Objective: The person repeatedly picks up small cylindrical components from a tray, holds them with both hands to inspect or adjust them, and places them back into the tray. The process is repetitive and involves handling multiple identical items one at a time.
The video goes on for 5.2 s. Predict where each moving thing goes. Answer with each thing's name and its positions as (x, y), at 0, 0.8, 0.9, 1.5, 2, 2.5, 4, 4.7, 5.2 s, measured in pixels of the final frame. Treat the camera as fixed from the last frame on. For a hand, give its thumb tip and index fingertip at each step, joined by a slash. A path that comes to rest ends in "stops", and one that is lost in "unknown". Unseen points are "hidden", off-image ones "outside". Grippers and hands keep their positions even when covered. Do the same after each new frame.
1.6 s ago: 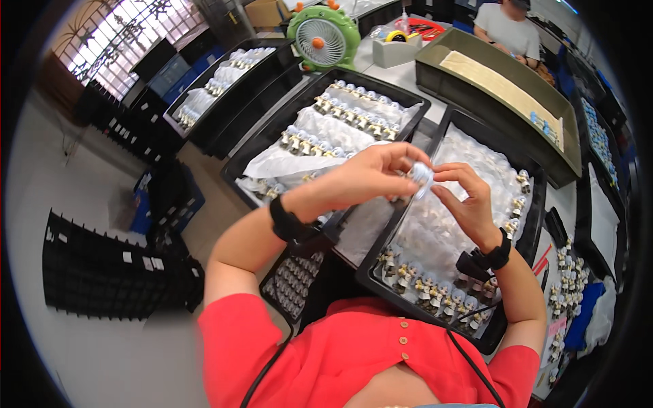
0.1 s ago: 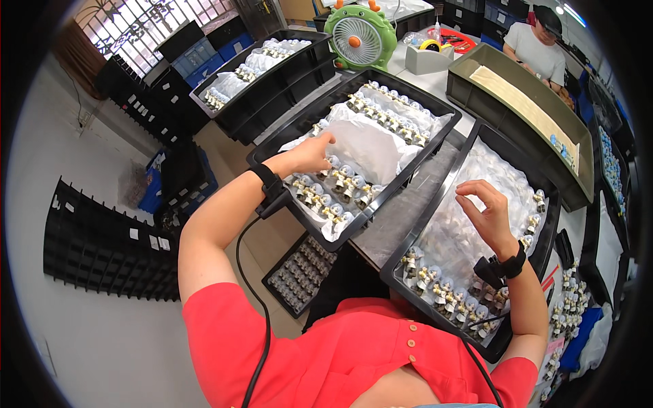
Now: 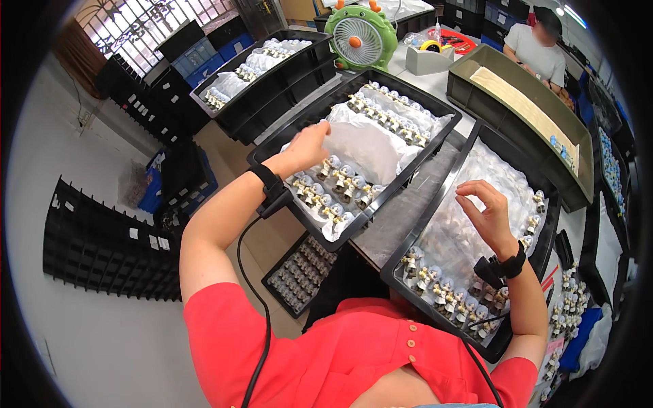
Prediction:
blue-haired figurine: (538, 202) (538, 202) (538, 202) hidden hidden (487, 173) (481, 186) stops
left hand: (324, 152)/(330, 124) (324, 127)/(313, 124) (328, 142)/(319, 136) (323, 168)/(322, 163) (458, 242)/(474, 228) (477, 187)/(481, 159) (463, 179)/(476, 175) (464, 181)/(479, 184) (465, 176)/(482, 180)
right hand: (462, 199)/(462, 194) (461, 200)/(461, 195) (462, 200)/(462, 195) (528, 190)/(533, 185) (542, 191)/(544, 185) (485, 189)/(489, 156) (456, 215)/(483, 171) (449, 223)/(490, 162) (452, 217)/(490, 159)

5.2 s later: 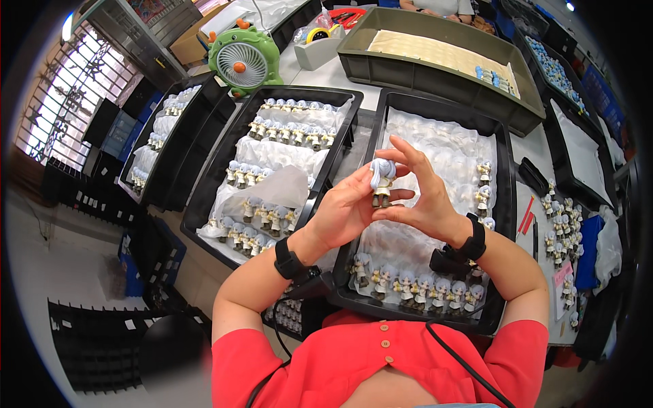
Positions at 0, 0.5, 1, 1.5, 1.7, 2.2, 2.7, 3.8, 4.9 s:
blue-haired figurine: (382, 182) (382, 179) (377, 179) (248, 226) (247, 217) (246, 200) hidden hidden hidden
blue-haired figurine: (484, 170) (484, 170) (484, 170) (484, 170) (484, 170) (484, 170) (484, 170) (395, 163) (382, 173)
white tissue sheet: (268, 191) (268, 191) (268, 191) (268, 191) (286, 184) (276, 166) (271, 173) (268, 193) (268, 193)
left hand: (370, 167)/(398, 158) (369, 166)/(395, 160) (375, 178)/(385, 158) (246, 236)/(254, 215) (234, 218)/(246, 192) (242, 195)/(236, 158) (234, 201)/(229, 175) (381, 172)/(376, 133) (380, 173)/(375, 152)
right hand: (380, 213)/(392, 136) (378, 215)/(389, 140) (378, 210)/(376, 152) (383, 207)/(373, 171) (384, 203)/(375, 169) (389, 195)/(379, 162) (411, 159)/(406, 143) (393, 179)/(394, 144) (385, 207)/(381, 148)

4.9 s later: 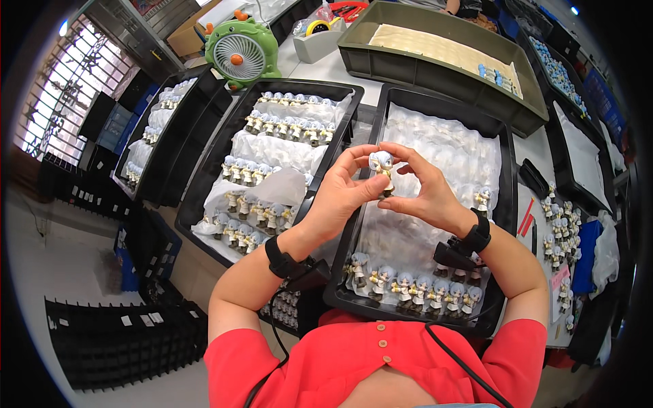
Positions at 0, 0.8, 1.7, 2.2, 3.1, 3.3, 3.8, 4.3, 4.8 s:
blue-haired figurine: (383, 171) (384, 177) (379, 174) (379, 171) (371, 169) (382, 177) (224, 213) (232, 190) (230, 192)
left hand: (381, 173)/(376, 150) (369, 160)/(393, 157) (360, 154)/(389, 155) (358, 153)/(384, 153) (365, 156)/(376, 149) (393, 176)/(391, 157) (235, 223)/(229, 207) (232, 192)/(225, 180) (232, 188)/(231, 182)
right hand: (385, 207)/(382, 146) (383, 207)/(396, 144) (381, 205)/(386, 148) (384, 201)/(389, 150) (387, 194)/(392, 170) (394, 193)/(397, 165) (399, 182)/(396, 168) (399, 180)/(396, 170) (397, 182)/(394, 175)

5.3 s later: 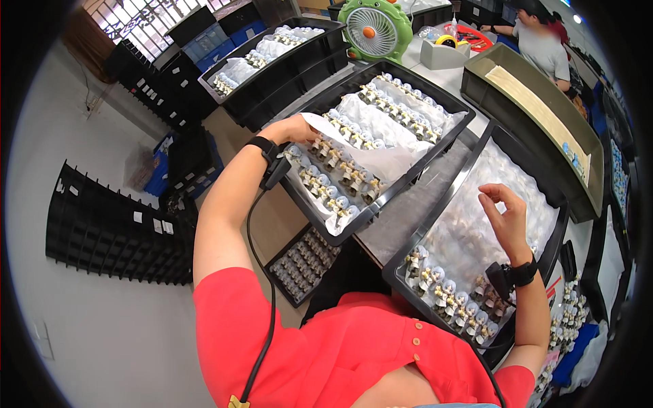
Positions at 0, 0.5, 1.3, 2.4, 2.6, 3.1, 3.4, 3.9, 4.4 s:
blue-haired figurine: hidden (480, 286) (478, 191) (463, 192) stops
left hand: (313, 138)/(317, 133) (328, 169)/(332, 166) (479, 191)/(487, 173) (467, 191)/(466, 176) (467, 184)/(465, 173) (466, 184)/(467, 174) (468, 185)/(474, 191) (469, 180)/(479, 189) (467, 177)/(480, 192)
right hand: (482, 196)/(483, 189) (480, 258)/(482, 242) (481, 203)/(492, 181) (468, 210)/(478, 173) (461, 220)/(481, 169) (462, 217)/(485, 169) (463, 216)/(487, 171) (460, 217)/(493, 167) (460, 219)/(484, 171)

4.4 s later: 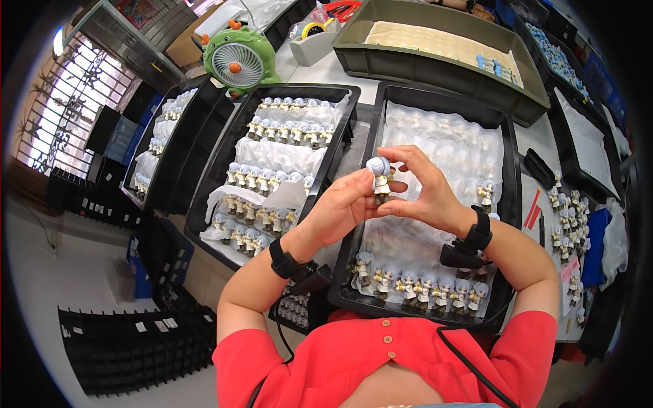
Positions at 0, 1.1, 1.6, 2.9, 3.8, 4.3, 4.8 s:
blue-haired figurine: (380, 180) (377, 176) (288, 236) (231, 191) hidden hidden hidden
white tissue sheet: (267, 197) (267, 197) (267, 197) (267, 197) (267, 197) (258, 199) (254, 215)
left hand: (366, 168)/(393, 171) (366, 167)/(387, 157) (281, 252)/(289, 229) (233, 193)/(227, 192) (214, 206)/(206, 181) (217, 206)/(218, 206) (227, 213)/(228, 214)
right hand: (382, 212)/(381, 151) (383, 205)/(382, 154) (398, 188)/(390, 160) (395, 186)/(388, 177) (395, 189)/(387, 180) (313, 215)/(277, 166) (298, 240)/(296, 238)

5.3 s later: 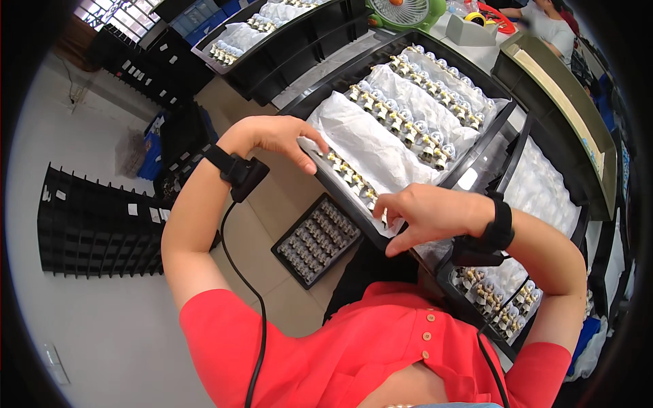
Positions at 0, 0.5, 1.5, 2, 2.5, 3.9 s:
white tissue sheet: (365, 148) (361, 160) (363, 159) (368, 159) (372, 152) (402, 169)
left hand: (309, 168)/(319, 152) (328, 129)/(324, 126) (330, 136)/(324, 128) (338, 142)/(330, 133) (373, 180)/(358, 161) (411, 142)/(411, 133)
right hand: (386, 239)/(391, 222) (415, 196)/(406, 187) (391, 205)/(397, 196) (382, 220)/(405, 210) (390, 221)/(408, 212) (458, 274)/(468, 235)

